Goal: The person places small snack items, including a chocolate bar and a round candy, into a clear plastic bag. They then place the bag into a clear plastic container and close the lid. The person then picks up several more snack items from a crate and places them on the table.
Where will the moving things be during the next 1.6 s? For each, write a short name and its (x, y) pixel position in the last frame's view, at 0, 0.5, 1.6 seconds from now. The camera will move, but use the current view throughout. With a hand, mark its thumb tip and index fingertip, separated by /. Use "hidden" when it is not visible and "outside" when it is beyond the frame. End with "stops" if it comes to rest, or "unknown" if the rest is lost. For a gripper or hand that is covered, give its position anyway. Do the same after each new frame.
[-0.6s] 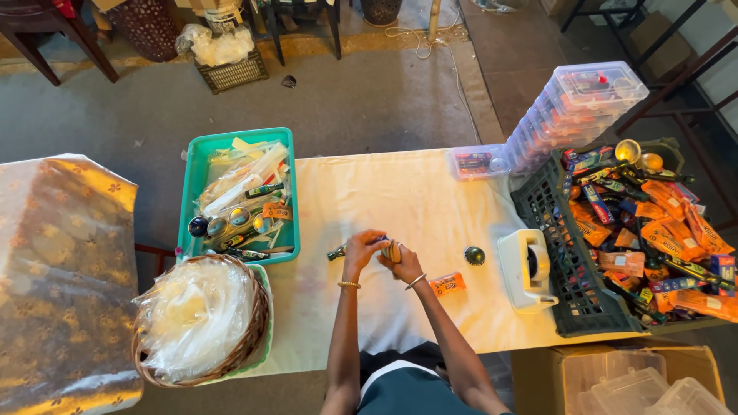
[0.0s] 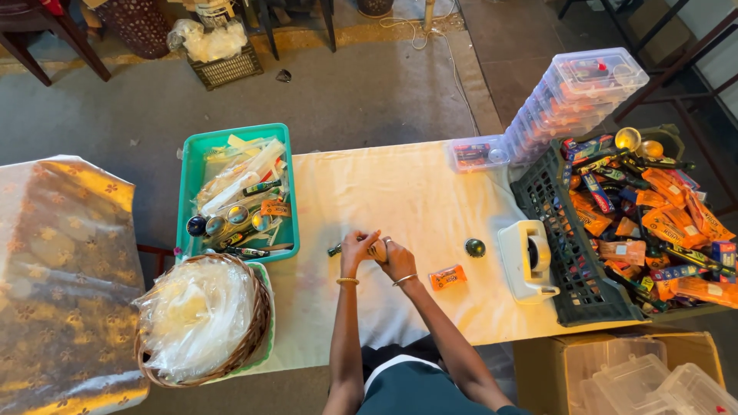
blue wrapped chocolate bar: (378, 248) (386, 246) (357, 246)
orange snack packet: (447, 278) (447, 278) (417, 265)
left hand: (378, 231)/(370, 239) (370, 232)/(370, 236) (392, 256)/(390, 251)
right hand: (379, 254)/(386, 239) (419, 228)/(390, 251) (415, 259)/(418, 263)

